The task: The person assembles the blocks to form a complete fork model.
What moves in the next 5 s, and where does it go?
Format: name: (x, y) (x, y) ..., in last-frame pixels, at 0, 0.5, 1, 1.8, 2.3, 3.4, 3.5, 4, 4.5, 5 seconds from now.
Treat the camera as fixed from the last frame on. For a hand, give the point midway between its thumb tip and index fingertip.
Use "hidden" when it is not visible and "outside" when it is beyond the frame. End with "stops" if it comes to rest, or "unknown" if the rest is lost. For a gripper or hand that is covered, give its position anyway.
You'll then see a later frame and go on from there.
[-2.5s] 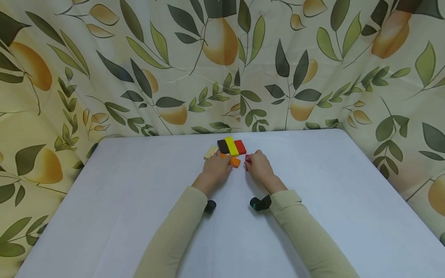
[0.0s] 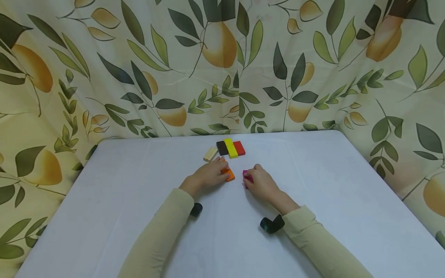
orange block: (226, 171) (227, 172) (227, 174) (227, 178) (227, 181) (227, 184) (227, 185) (226, 187) stops
magenta block: (248, 178) (247, 182) (246, 187) (243, 194) (243, 200) (236, 213) (236, 214) (231, 216) stops
left hand: (237, 175) (237, 176) (237, 179) (237, 183) (237, 185) (236, 190) (236, 191) (235, 193) stops
right hand: (251, 180) (250, 185) (249, 190) (246, 198) (245, 203) (239, 218) (239, 218) (234, 222) stops

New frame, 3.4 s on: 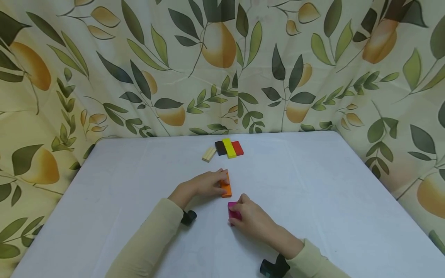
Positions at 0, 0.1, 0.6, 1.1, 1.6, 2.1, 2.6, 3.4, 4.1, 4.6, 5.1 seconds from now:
magenta block: (234, 212) (234, 213) (230, 215) (227, 217) (226, 216) stops
right hand: (237, 217) (237, 217) (233, 221) (231, 223) (230, 223) (229, 222) (229, 220) (228, 218) (241, 183) (241, 171) (240, 165)

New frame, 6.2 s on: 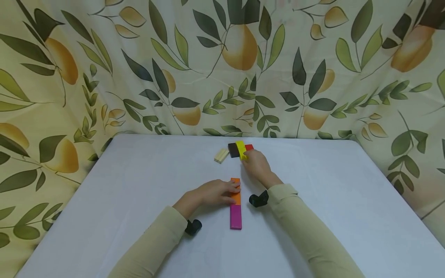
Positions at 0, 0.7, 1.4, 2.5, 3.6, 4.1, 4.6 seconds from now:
yellow block: (242, 151) (242, 150) (242, 152) (244, 158) (245, 164) (246, 167) (247, 170)
right hand: (251, 159) (249, 159) (249, 161) (252, 167) (254, 175) (254, 179) (255, 181)

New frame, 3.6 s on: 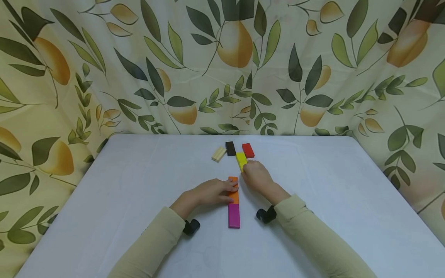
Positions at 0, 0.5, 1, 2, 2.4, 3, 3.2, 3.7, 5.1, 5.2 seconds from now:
yellow block: (242, 162) (243, 166) (244, 169) (242, 169) (242, 169) (239, 170) (239, 170) (238, 169) (232, 171) (233, 172)

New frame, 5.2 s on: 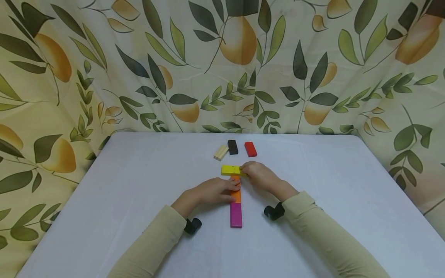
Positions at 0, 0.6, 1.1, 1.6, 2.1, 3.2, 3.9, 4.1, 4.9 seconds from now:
right hand: (250, 175) (250, 177) (250, 177) (248, 174) (247, 172) (252, 153) (257, 146) stops

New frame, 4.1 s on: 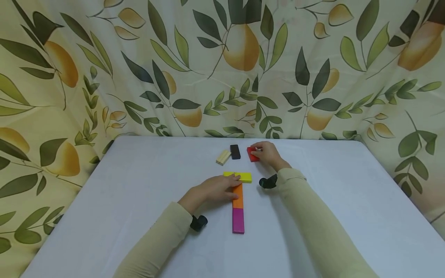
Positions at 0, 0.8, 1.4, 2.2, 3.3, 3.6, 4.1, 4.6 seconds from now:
red block: (253, 154) (253, 155) (254, 156) (254, 158) (253, 160) (253, 161) stops
right hand: (259, 150) (259, 151) (259, 152) (260, 154) (259, 156) (259, 158) stops

